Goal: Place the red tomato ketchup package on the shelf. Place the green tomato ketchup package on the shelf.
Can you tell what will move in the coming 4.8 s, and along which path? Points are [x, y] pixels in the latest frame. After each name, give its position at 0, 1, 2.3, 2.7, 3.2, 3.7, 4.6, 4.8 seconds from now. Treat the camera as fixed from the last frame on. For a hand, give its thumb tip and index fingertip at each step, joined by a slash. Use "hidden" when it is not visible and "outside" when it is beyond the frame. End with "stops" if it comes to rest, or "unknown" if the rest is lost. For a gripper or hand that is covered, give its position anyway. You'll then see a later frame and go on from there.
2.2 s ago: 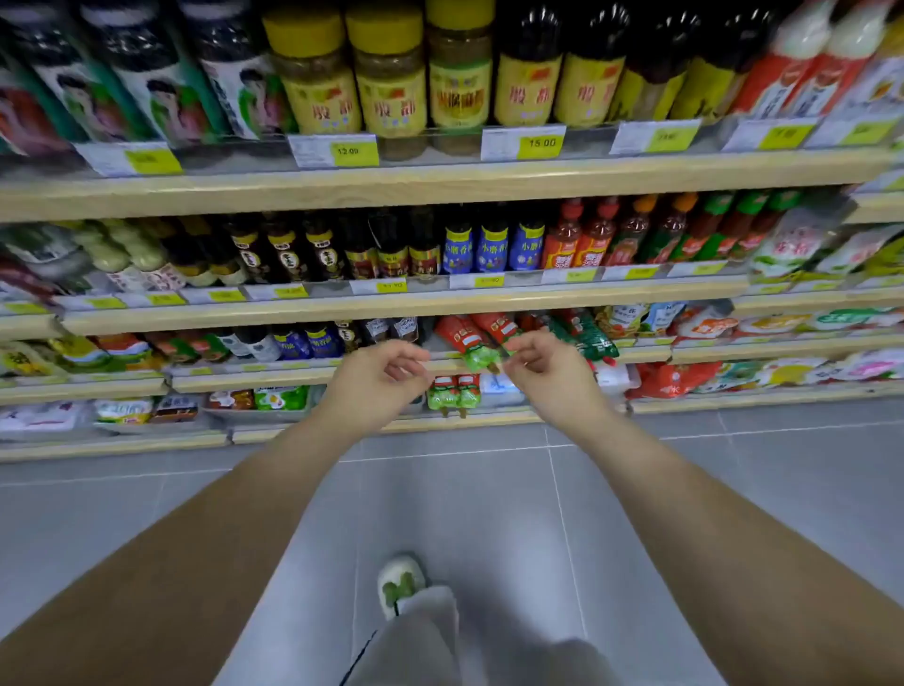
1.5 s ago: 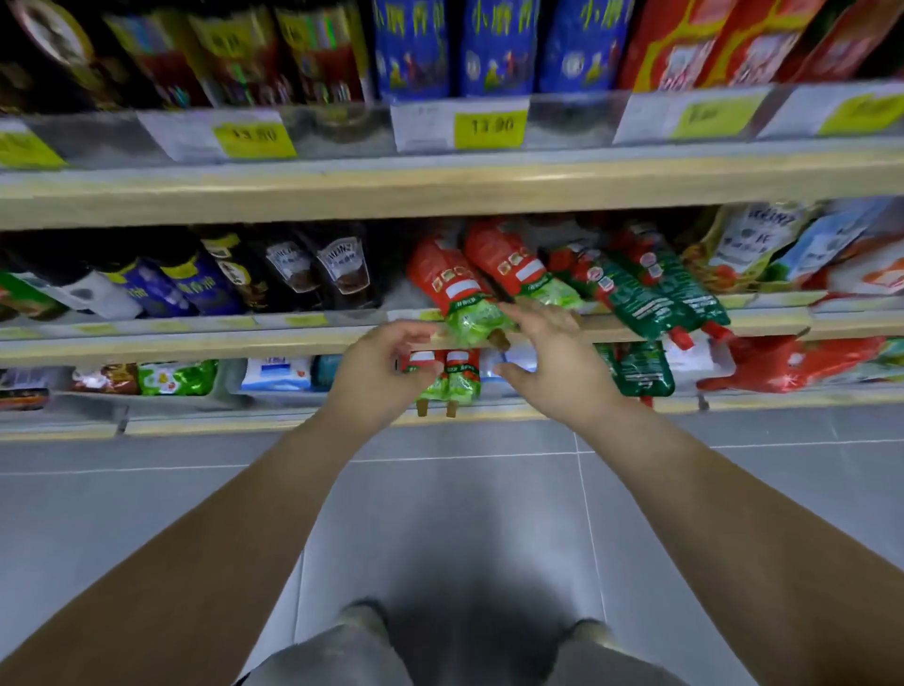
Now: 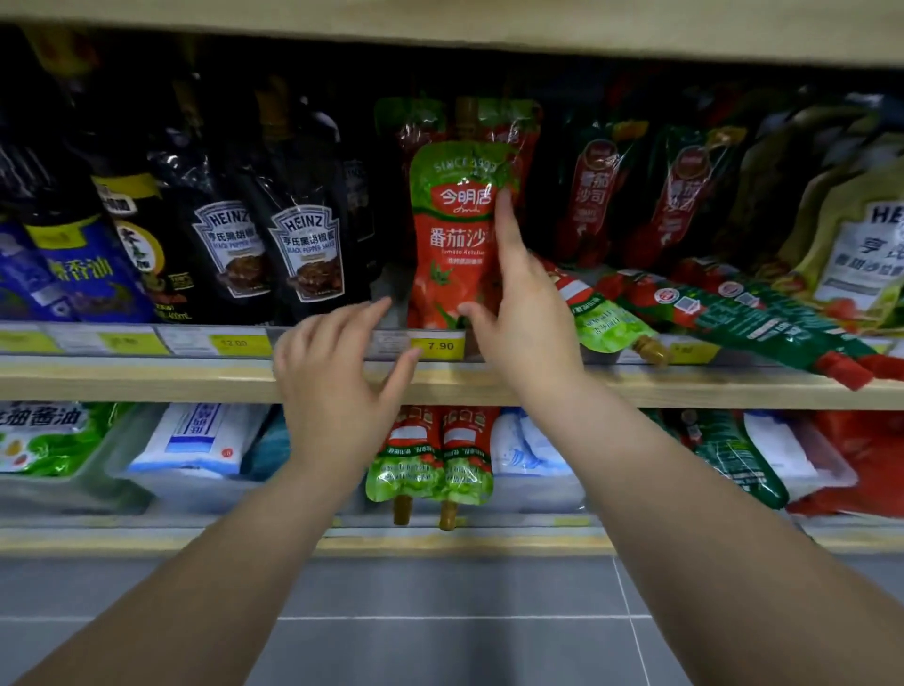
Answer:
red ketchup pouch with green top: [459, 231] [417, 221] stops
red ketchup pouch with green top: [586, 311] [586, 311] [567, 253] [537, 234] [522, 226] stops
dark green ketchup pouch with red cap: [727, 324] [727, 324] [727, 324] [727, 324] [727, 324] [727, 324] [733, 300] [704, 284]
left hand: [414, 343]/[383, 299] [439, 369]/[413, 320] [555, 250]/[532, 205] [492, 359]/[472, 304] [482, 357]/[469, 316] [588, 368]/[565, 311] [694, 314]/[707, 275] [688, 291]/[694, 270]
right hand: [458, 301]/[511, 187] [555, 356]/[576, 283] [539, 306]/[647, 202] [528, 298]/[614, 191] [514, 282]/[580, 177] [671, 358]/[703, 278] [807, 297]/[855, 227] [744, 320]/outside

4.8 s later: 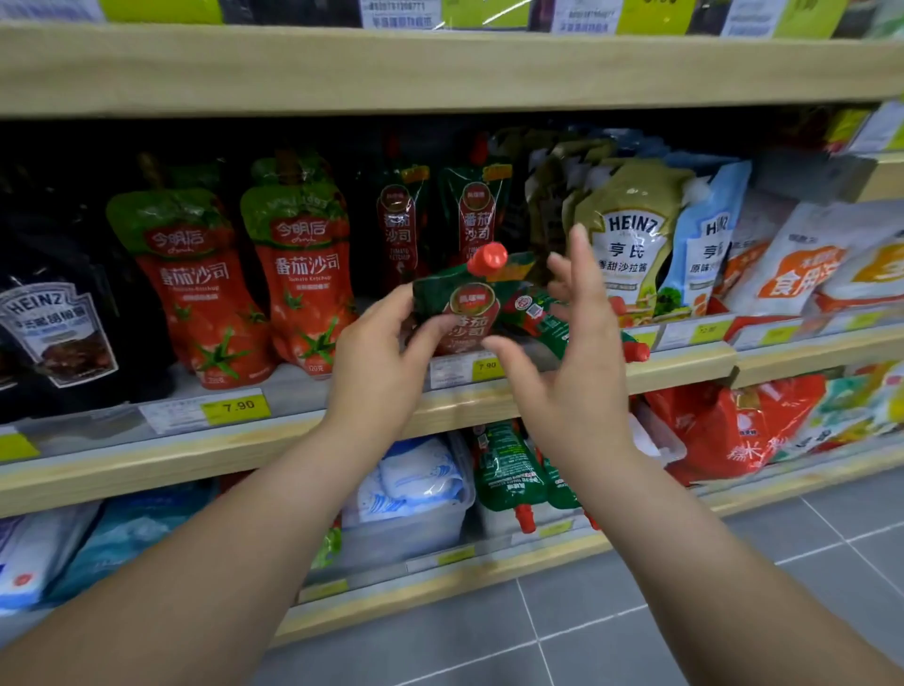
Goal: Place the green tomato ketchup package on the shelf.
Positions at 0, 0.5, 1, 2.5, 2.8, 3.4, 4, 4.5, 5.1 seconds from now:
dark green ketchup pouch with red cap: [469, 304] [439, 277] [407, 272] [419, 263] stops
dark green ketchup pouch with red cap: [544, 318] [544, 318] [544, 318] [582, 297] [556, 278] [514, 260] [517, 258] [531, 261] [531, 261]
left hand: [451, 313]/[450, 293] [414, 354]/[385, 298] [390, 390]/[373, 360] [558, 310]/[563, 272] [547, 286]/[542, 262] [456, 376]/[433, 345] [439, 312]/[401, 221] [451, 311]/[424, 231] [257, 332]/[174, 259]
right hand: [488, 332]/[576, 229] [439, 316]/[509, 204] [412, 310]/[454, 210] [604, 284]/[627, 210] [545, 332]/[603, 258] [504, 307]/[547, 262] [507, 313]/[566, 205] [510, 307]/[558, 219] [313, 345]/[313, 229]

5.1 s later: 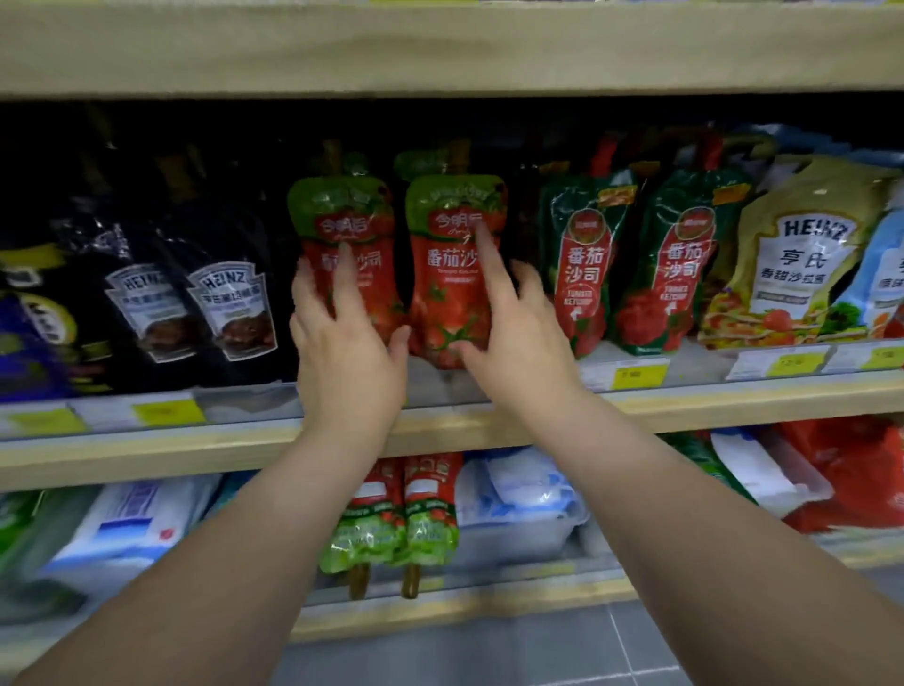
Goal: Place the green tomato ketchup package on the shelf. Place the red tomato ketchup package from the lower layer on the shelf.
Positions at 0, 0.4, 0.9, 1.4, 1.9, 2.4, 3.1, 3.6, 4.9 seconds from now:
red ketchup pouch with green top: [367, 516] [367, 516] [367, 516] [367, 516] [360, 518] [387, 474] [411, 294] [369, 272] [355, 286]
left hand: [403, 322]/[341, 245] [368, 324]/[351, 224] [383, 368]/[368, 316] [282, 556]/[299, 499] [340, 534]/[344, 494] [359, 444]/[365, 422] [331, 397]/[306, 376] [337, 407]/[310, 377] [393, 575]/[392, 510]
right hand: [455, 338]/[479, 221] [470, 327]/[484, 208] [465, 385]/[474, 331] [379, 595]/[357, 558] [343, 552]/[338, 511] [347, 540]/[396, 458] [366, 351]/[414, 290] [328, 325]/[378, 282] [449, 545]/[441, 530]

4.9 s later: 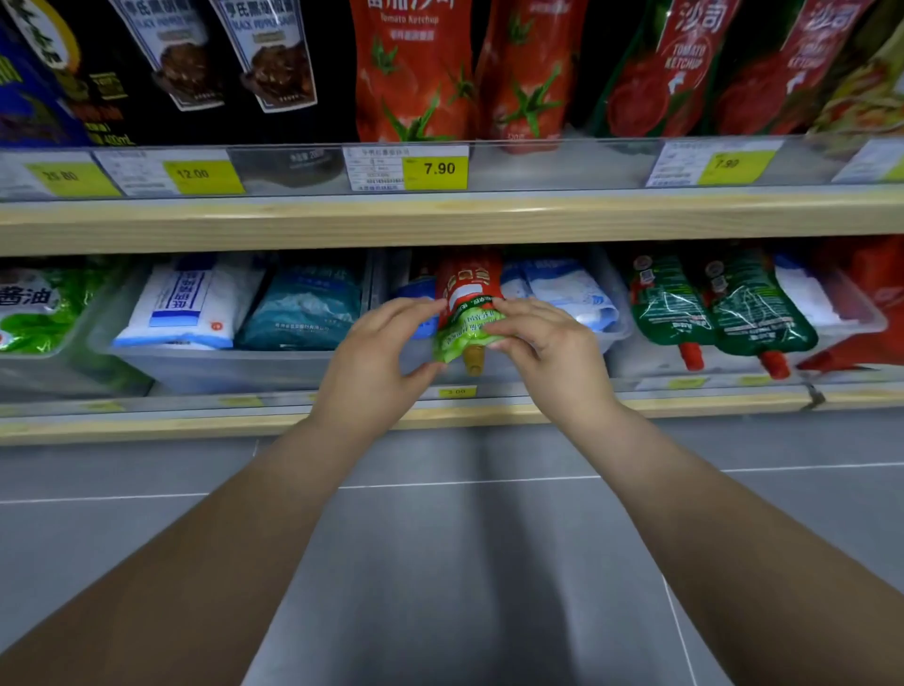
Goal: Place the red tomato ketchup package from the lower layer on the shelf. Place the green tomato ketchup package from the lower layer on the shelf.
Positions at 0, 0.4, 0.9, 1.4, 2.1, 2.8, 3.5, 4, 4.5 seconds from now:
red ketchup pouch with green top: [469, 307] [504, 282] [556, 253] outside outside [539, 27] stops
dark green ketchup pouch with red cap: [668, 300] [668, 300] [668, 300] [668, 300] [668, 300] [668, 300] [724, 288] [773, 282] [773, 154]
left hand: [442, 364]/[441, 306] [476, 288]/[485, 274] [548, 138]/[555, 134] [494, 111]/[471, 84] [487, 193]/[455, 142] [609, 296]/[607, 264] [685, 324]/[687, 289] [761, 253]/[751, 256] [747, 105]/[732, 75]
right hand: [496, 342]/[489, 329] [524, 286]/[519, 271] [498, 300]/[540, 247] [597, 81]/[644, 22] [527, 69]/[567, 23] [673, 313]/[703, 271] [747, 334]/[740, 304] [731, 316]/[814, 258] [713, 233]/[736, 190]

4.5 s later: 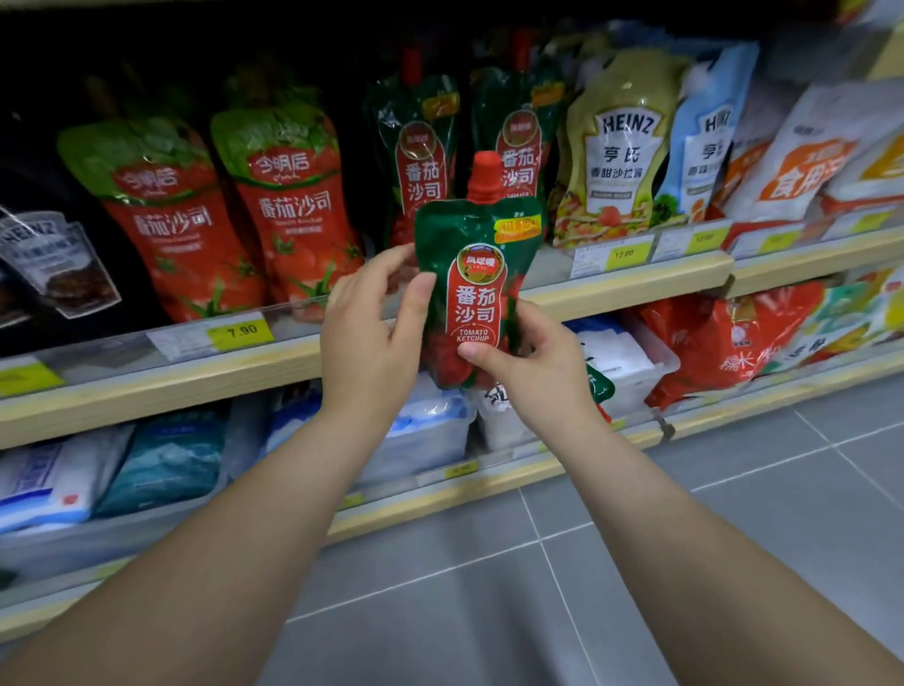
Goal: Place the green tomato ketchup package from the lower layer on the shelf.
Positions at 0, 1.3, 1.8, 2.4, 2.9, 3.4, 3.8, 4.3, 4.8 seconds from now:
dark green ketchup pouch with red cap: [476, 287] [414, 185] stops
dark green ketchup pouch with red cap: [596, 382] [596, 382] [596, 382] [600, 372] [582, 330] [528, 243] [550, 159] [512, 169] [514, 165]
left hand: [422, 271]/[420, 246] [384, 322]/[355, 288] [445, 377]/[439, 341] [581, 389]/[574, 340] [568, 337]/[561, 326] [518, 268]/[499, 243] [455, 308]/[421, 265] [452, 297]/[418, 261] [458, 242]/[392, 174]
right hand: [462, 346]/[476, 307] [426, 244]/[463, 200] [559, 425]/[566, 376] [640, 376]/[622, 362] [570, 375]/[657, 295] [515, 313]/[542, 263] [513, 217]/[561, 171] [495, 236]/[528, 186] [497, 236]/[562, 116]

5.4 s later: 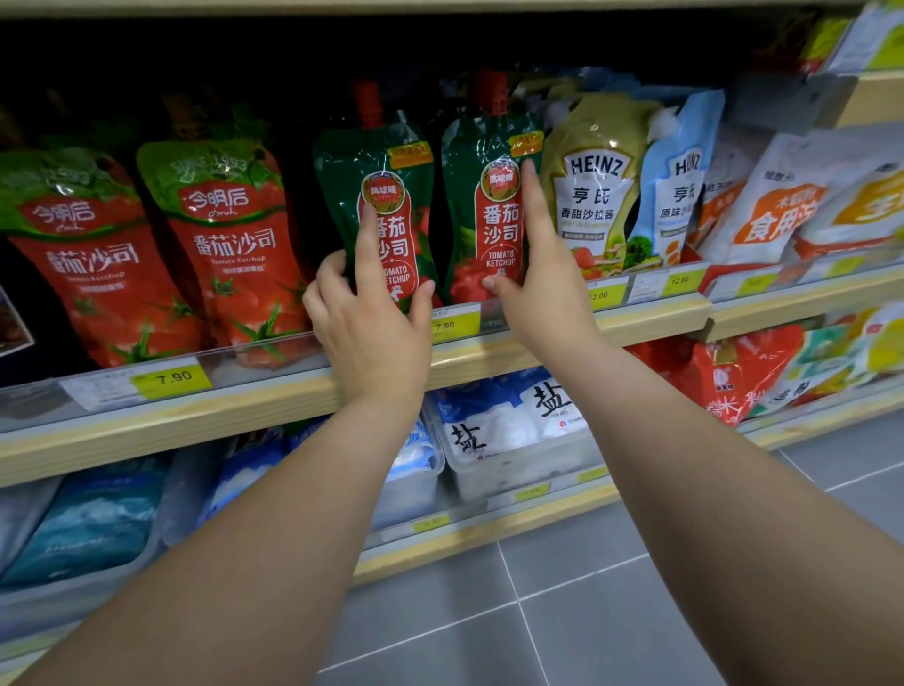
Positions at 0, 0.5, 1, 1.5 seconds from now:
left hand: [428, 281]/[365, 210] [178, 314]/[77, 257] [155, 309]/outside [175, 361]/[87, 305]
right hand: [486, 277]/[533, 162] [247, 321]/[269, 212] [231, 318]/[261, 172] [241, 331]/[281, 243]

